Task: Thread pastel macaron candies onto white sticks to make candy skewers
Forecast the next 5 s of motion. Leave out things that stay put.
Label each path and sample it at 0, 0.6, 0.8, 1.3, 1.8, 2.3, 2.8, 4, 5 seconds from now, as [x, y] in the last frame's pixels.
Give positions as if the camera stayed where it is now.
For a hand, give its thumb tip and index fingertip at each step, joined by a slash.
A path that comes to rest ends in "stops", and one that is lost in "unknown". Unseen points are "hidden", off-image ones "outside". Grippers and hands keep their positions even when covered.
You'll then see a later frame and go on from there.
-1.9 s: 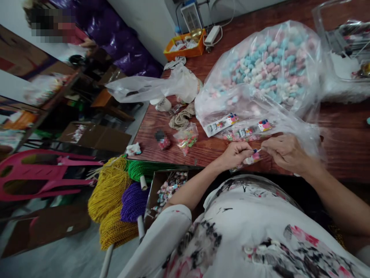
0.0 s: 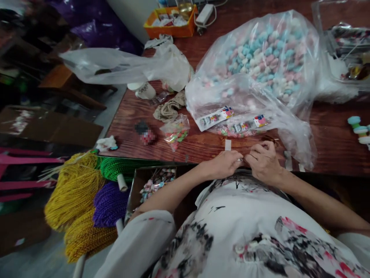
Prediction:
wrapped candy skewer: [239, 162] [231, 172] [229, 169] [225, 162] [230, 166] [240, 165] [241, 163] [252, 163] [245, 182]
gold twist tie: hidden hidden hidden hidden hidden [265, 149] [248, 152] [256, 151] hidden
left hand: [244, 165]/[241, 168] [239, 171]/[235, 175] [234, 164]/[235, 165] [233, 151]/[233, 151] [237, 157]/[239, 156] [250, 156]/[250, 156] [251, 155]/[251, 157] [259, 159]/[256, 164] [257, 195]/[254, 190]
right hand: [250, 158]/[250, 164] [243, 166]/[240, 169] [241, 162]/[239, 164] [280, 163]/[276, 162] [268, 157]/[267, 157] [269, 160]/[265, 158] [253, 156]/[249, 153] [256, 161]/[259, 162] [267, 190]/[258, 190]

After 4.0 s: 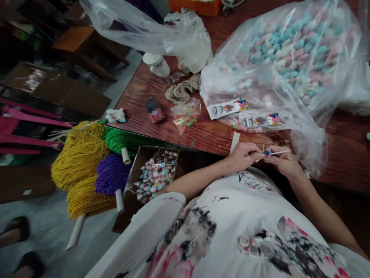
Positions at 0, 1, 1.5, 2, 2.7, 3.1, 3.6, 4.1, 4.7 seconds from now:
wrapped candy skewer: [258, 159] [249, 176] [256, 172] [268, 148] [261, 124] [268, 123] [262, 154] [156, 175] hidden
left hand: [267, 156]/[262, 160] [261, 190]/[257, 185] [259, 183]/[257, 179] [285, 187]/[275, 189] [258, 130]/[267, 143] [267, 155]/[265, 145] [237, 160]/[250, 153] [167, 185]/[164, 178] [260, 122]/[258, 117]
right hand: [263, 158]/[265, 160] [270, 187]/[260, 186] [268, 176]/[263, 177] [274, 143]/[272, 147] [272, 135]/[270, 137] [263, 148]/[258, 149] [244, 151]/[248, 159] [252, 155]/[251, 153] [277, 164]/[274, 164]

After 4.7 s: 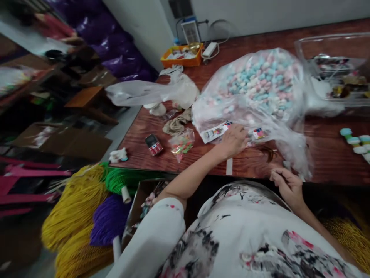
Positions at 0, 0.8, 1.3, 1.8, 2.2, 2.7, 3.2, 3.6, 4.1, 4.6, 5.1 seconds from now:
pastel candy skewer: [354, 142] [354, 142] [356, 143] [319, 137] [272, 140] [270, 139] [266, 142] [266, 145] [263, 142] [259, 143] [254, 140]
left hand: [248, 139]/[246, 135] [248, 137]/[247, 140] [243, 143]/[244, 145] [241, 142]/[242, 142] [241, 142]/[242, 143] [243, 144]/[244, 144] [243, 143]/[244, 144] [245, 144]/[245, 145] [243, 144]/[245, 145] [244, 144]/[245, 146] [245, 146]/[245, 138]
right hand: [273, 175]/[270, 175] outside [365, 163]/outside [345, 157]/[343, 154] [302, 148]/[299, 147] [300, 146]/[299, 146] [301, 150]/[296, 149] [300, 151]/[294, 151] [293, 147]/[290, 146] [287, 147]/[285, 146] [280, 144]/[276, 145]

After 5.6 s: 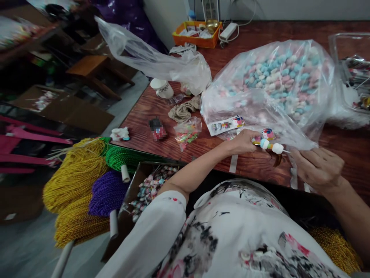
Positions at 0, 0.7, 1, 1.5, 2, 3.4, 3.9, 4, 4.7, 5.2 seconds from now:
pastel candy skewer: [268, 145] [265, 155] [263, 159] [261, 163] [257, 166] [246, 156] stops
printed clear candy wrapper: [256, 141] [256, 153] [254, 156] [252, 159] hidden [239, 148] [238, 150] [239, 150] [237, 147] [240, 151]
left hand: [260, 149]/[257, 147] [259, 161]/[263, 156] [260, 167]/[261, 158] [261, 175]/[253, 166] [250, 167]/[256, 165] [230, 128]/[239, 145] [227, 132]/[241, 149] [227, 132]/[243, 149] [226, 130]/[242, 132] [232, 129]/[237, 146]
right hand: [295, 158]/[287, 155] [293, 159]/[290, 164] [289, 163]/[285, 166] [290, 168]/[281, 170] [275, 169]/[274, 173] [260, 172]/[260, 174] [258, 173]/[257, 175] [258, 175]/[255, 173] [257, 170]/[255, 174] [256, 170]/[254, 171]

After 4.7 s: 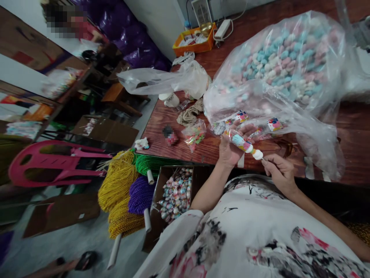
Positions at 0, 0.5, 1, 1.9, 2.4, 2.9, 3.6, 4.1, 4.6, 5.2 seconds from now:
pastel candy skewer: [247, 148] [248, 149] [242, 144] [238, 135] [243, 132] [244, 135] [256, 157] [261, 168] [246, 173] hidden
printed clear candy wrapper: [238, 141] [243, 145] [238, 140] [237, 134] [243, 130] [244, 135] [256, 157] [261, 168] [246, 173] hidden
left hand: [223, 126]/[241, 126] [232, 125]/[240, 140] [245, 131]/[244, 144] [253, 134]/[248, 144] [258, 139]/[255, 148] [265, 170]/[263, 156] [260, 148]/[257, 150] [261, 156]/[264, 160] [259, 162]/[258, 166] [256, 166]/[253, 172]
right hand: [264, 161]/[262, 166] [263, 162]/[261, 164] [253, 159]/[256, 167] [253, 156]/[256, 164] [252, 160]/[255, 169] [270, 152]/[267, 155] [263, 153]/[263, 144] [265, 152]/[263, 153] [263, 160]/[252, 156] [263, 166]/[256, 161]

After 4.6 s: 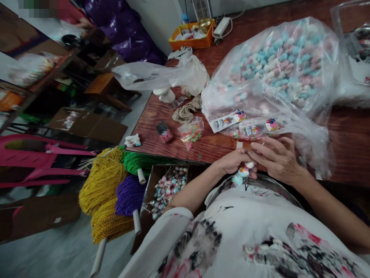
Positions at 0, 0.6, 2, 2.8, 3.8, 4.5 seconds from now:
pastel candy skewer: [244, 171] hidden [250, 159] [241, 162] [256, 169] [255, 163]
printed clear candy wrapper: [244, 171] hidden [250, 159] [241, 162] [256, 169] [255, 163]
gold twist tie: hidden hidden [295, 146] hidden [266, 161] [260, 150]
left hand: [258, 161]/[255, 165] [254, 165]/[251, 171] [258, 150]/[257, 152] [248, 151]/[247, 154] [268, 164]/[267, 168] [268, 155]/[265, 159]
right hand: [260, 159]/[251, 155] [260, 164]/[254, 160] [294, 141]/[293, 143] [268, 142]/[267, 144] [270, 159]/[268, 163] [268, 158]/[260, 155]

